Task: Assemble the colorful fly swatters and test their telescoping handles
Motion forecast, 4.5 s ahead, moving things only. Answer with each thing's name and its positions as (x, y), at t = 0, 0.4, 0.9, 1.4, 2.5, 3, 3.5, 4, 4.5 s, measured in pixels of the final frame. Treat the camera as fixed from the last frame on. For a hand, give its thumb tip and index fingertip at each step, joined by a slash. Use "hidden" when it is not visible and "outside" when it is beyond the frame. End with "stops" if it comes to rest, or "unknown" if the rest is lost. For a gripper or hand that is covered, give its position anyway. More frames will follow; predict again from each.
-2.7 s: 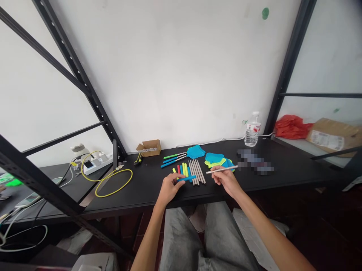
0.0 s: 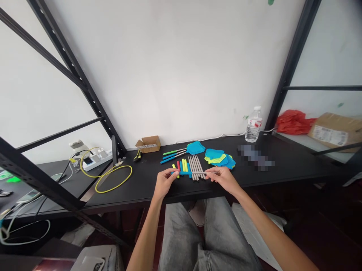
blue handle grip: (182, 173) (180, 177) (173, 173) stops
telescoping metal rod: (205, 173) (202, 176) (195, 167) stops
blue swatter head: (214, 153) (214, 153) (214, 153) (214, 154) (223, 143) (219, 156) (218, 159) stops
right hand: (208, 173)/(205, 172) (206, 175)/(203, 176) (215, 155)/(213, 156) (214, 154)/(221, 150) (225, 145)/(230, 148) (228, 158)/(231, 166) (226, 163)/(230, 171) stops

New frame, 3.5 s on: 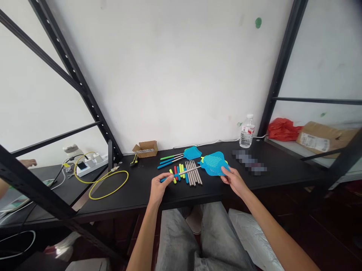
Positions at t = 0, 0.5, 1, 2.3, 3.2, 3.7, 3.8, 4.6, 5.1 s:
blue handle grip: (170, 178) (170, 178) (169, 178) (170, 179) (172, 179) (173, 179) (173, 180) (174, 180) (166, 163)
telescoping metal rod: (190, 170) (190, 171) (190, 173) (190, 174) (192, 173) (191, 174) (191, 174) (192, 174) (179, 157)
blue swatter head: (214, 164) (215, 164) (214, 165) (215, 166) (216, 166) (215, 168) (215, 168) (214, 167) (193, 151)
left hand: (173, 176)/(174, 176) (174, 176)/(174, 177) (173, 177)/(174, 178) (174, 177)/(174, 179) (177, 178)/(176, 179) (178, 179)/(176, 181) (178, 180)/(176, 180) (179, 180)/(179, 178) (168, 162)/(168, 161)

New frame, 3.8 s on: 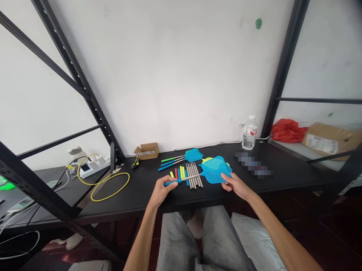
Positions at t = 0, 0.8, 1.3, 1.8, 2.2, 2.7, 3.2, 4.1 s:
blue handle grip: (173, 182) (174, 182) (167, 165) (169, 164) (167, 163) stops
telescoping metal rod: (192, 177) (192, 177) (179, 159) stops
blue swatter head: (216, 170) (215, 170) (194, 153) stops
telescoping metal rod: (199, 175) (199, 175) (199, 175) (199, 175) (199, 175) (199, 175) (199, 175) (201, 167)
left hand: (178, 182)/(176, 183) (179, 183)/(179, 180) (168, 165)/(169, 163) (174, 165)/(175, 159) (173, 160)/(174, 156) (173, 172)/(168, 176) (172, 181)/(169, 183) (171, 181)/(171, 181)
right hand: (222, 174)/(227, 182) (220, 171)/(227, 181) (221, 170)/(221, 182) (221, 170)/(221, 182) (221, 169)/(221, 181) (217, 175)/(220, 184) (215, 176)/(217, 184) (201, 175)/(207, 180)

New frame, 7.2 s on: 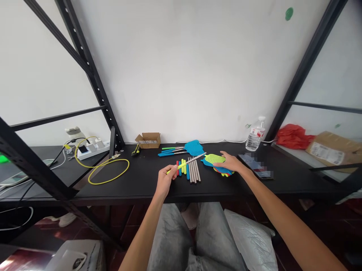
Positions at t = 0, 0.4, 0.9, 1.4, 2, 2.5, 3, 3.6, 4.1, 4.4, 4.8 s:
telescoping metal rod: (196, 157) (196, 157) (197, 162) (198, 166) (199, 168) (198, 168) (198, 168) (197, 170) stops
neon yellow swatter head: hidden (218, 159) (226, 169) (225, 172) (224, 172) stops

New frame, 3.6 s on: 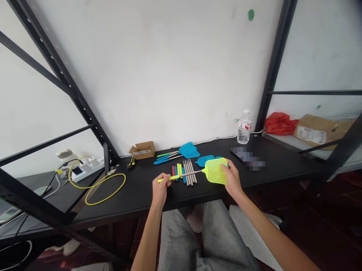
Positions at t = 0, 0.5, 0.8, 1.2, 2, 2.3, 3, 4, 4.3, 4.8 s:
neon yellow handle grip: (169, 178) (168, 178) (168, 179) (169, 178) (173, 179) (175, 179) (176, 178) (164, 158) (162, 162) (163, 165)
telescoping metal rod: (191, 173) (190, 174) (190, 174) (191, 175) (194, 175) (195, 175) (195, 175) (174, 153) (174, 157) (175, 159)
neon yellow swatter head: (216, 171) (215, 171) (215, 171) (215, 172) (216, 171) (216, 171) (215, 172) (187, 149) (187, 151) (189, 153)
left hand: (170, 174)/(168, 184) (170, 174)/(167, 183) (170, 174)/(167, 183) (171, 174)/(171, 180) (176, 175)/(177, 179) (178, 175)/(179, 178) (178, 176)/(176, 180) (164, 158)/(164, 157) (166, 161)/(165, 160) (174, 170)/(169, 173)
right hand: (221, 164)/(222, 161) (221, 165)/(220, 160) (220, 165)/(219, 159) (220, 165)/(219, 160) (221, 164)/(220, 159) (221, 164)/(220, 158) (220, 164)/(218, 159) (219, 164)/(216, 163) stops

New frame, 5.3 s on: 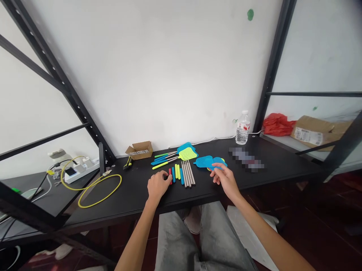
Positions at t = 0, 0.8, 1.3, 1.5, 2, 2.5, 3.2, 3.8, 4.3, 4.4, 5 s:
telescoping metal rod: (192, 172) (192, 172) (192, 170) (196, 165) (212, 165) (209, 172) (204, 173) stops
left hand: (170, 176)/(168, 177) (169, 178)/(167, 180) (169, 180)/(167, 180) (166, 178)/(165, 179) (170, 180)/(171, 177) (171, 180)/(173, 178) (172, 180)/(174, 177) stops
right hand: (215, 168)/(212, 166) (196, 176)/(198, 179) (195, 176)/(201, 181) (198, 171)/(201, 177) (203, 170)/(203, 169) (205, 171)/(203, 172) (204, 171)/(202, 173) (204, 172)/(201, 173) stops

